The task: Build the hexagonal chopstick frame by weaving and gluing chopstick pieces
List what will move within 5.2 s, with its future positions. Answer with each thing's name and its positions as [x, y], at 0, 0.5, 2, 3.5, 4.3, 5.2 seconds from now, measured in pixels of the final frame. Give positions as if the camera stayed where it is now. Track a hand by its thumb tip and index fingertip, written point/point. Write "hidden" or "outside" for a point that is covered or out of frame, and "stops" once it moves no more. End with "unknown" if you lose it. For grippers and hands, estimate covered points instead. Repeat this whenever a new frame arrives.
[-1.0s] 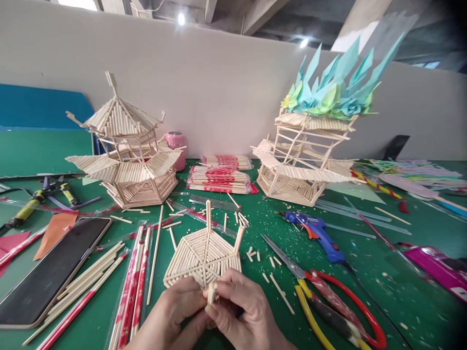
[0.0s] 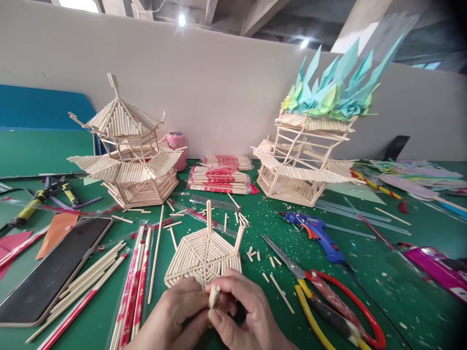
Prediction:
left hand: [225, 316]/[238, 309] [223, 315]/[236, 307] [224, 315]/[233, 316] [215, 309]/[208, 335] [216, 308]/[213, 332] [214, 311]/[209, 338]
right hand: [211, 313]/[207, 297] [210, 313]/[207, 297] [220, 336]/[207, 289] [245, 270]/[240, 287] [246, 274]/[240, 285] [235, 276]/[224, 278]

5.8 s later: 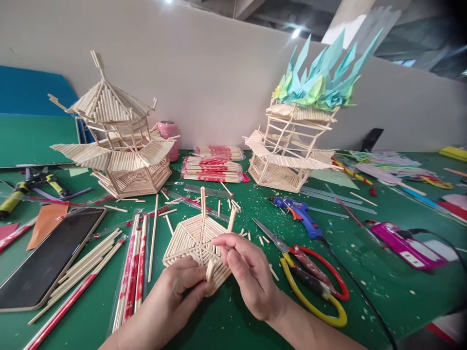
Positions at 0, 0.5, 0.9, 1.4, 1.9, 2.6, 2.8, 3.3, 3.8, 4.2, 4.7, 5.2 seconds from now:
short bundle of wooden chopstick pieces: [210, 272] [210, 273] [210, 271] [210, 254] stops
left hand: [211, 282]/[210, 300] [213, 282]/[219, 294] [218, 275]/[222, 288] [213, 265]/[214, 278] [209, 263]/[209, 277] [210, 262]/[215, 272] [210, 262]/[215, 272] [209, 265]/[218, 270] [210, 263]/[216, 272] [211, 263]/[214, 274] stops
right hand: [229, 256]/[213, 249] [225, 272]/[213, 256] [228, 285]/[218, 277] [221, 267]/[214, 264] [233, 233]/[220, 225] [208, 261]/[201, 258] [207, 259]/[201, 259] [206, 259]/[200, 259] [206, 259]/[204, 262] [205, 258]/[201, 261] stops

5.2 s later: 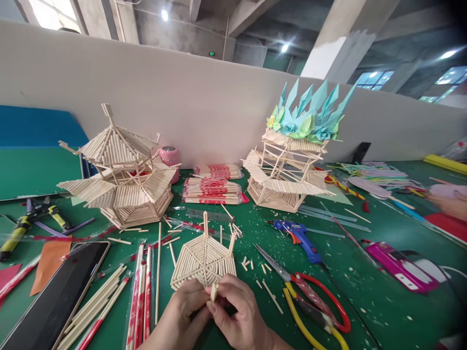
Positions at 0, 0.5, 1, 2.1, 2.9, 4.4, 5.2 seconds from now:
left hand: [217, 303]/[218, 316] [218, 302]/[221, 315] [217, 303]/[218, 317] [218, 302]/[218, 317] [218, 302]/[218, 318] [217, 308]/[216, 321] [211, 314]/[219, 313]
right hand: [213, 302]/[208, 301] [212, 303]/[207, 302] [213, 302]/[206, 299] [213, 302]/[207, 301] [213, 301]/[208, 300] [214, 308]/[208, 297] [232, 285]/[216, 283]

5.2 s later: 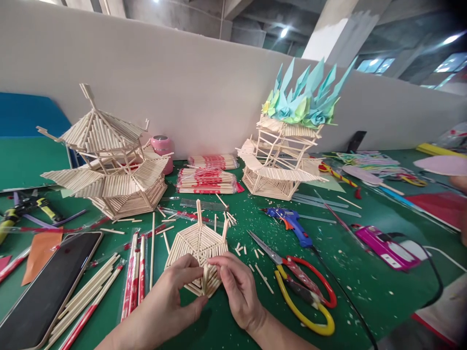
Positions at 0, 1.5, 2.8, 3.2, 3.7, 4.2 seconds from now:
left hand: [203, 295]/[211, 294] [212, 288]/[218, 294] stops
right hand: [223, 267]/[207, 266] [204, 291]/[198, 274] [202, 290]/[195, 281] [202, 291]/[195, 282] [202, 290]/[195, 283] [224, 264]/[209, 264]

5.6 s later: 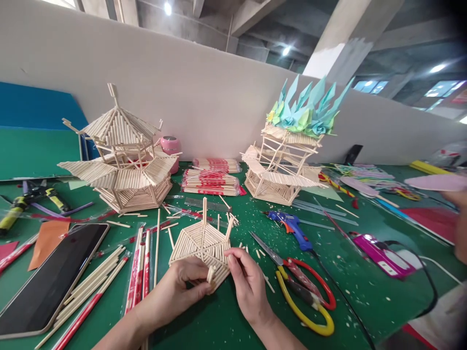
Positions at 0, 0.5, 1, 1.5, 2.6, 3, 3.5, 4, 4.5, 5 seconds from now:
right hand: [231, 257]/[224, 258] [230, 259]/[222, 263] [226, 262]/[218, 269] [226, 262]/[218, 267] [251, 252]/[241, 253] [249, 253]/[239, 254] [247, 253]/[238, 252] [247, 254]/[239, 256] stops

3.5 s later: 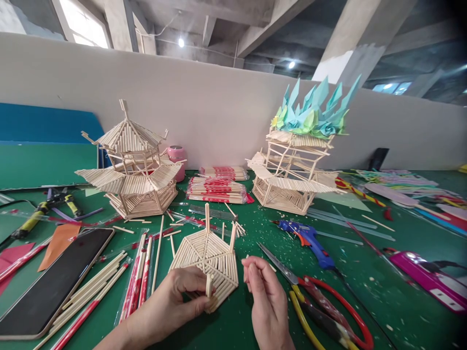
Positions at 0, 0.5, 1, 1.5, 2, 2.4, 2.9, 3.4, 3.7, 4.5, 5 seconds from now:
right hand: [251, 266]/[242, 265] [250, 266]/[242, 269] [250, 266]/[241, 270] [250, 266]/[242, 270] [248, 267]/[240, 270] [242, 276]/[236, 264] [203, 314]/[208, 274] [206, 305]/[207, 281] stops

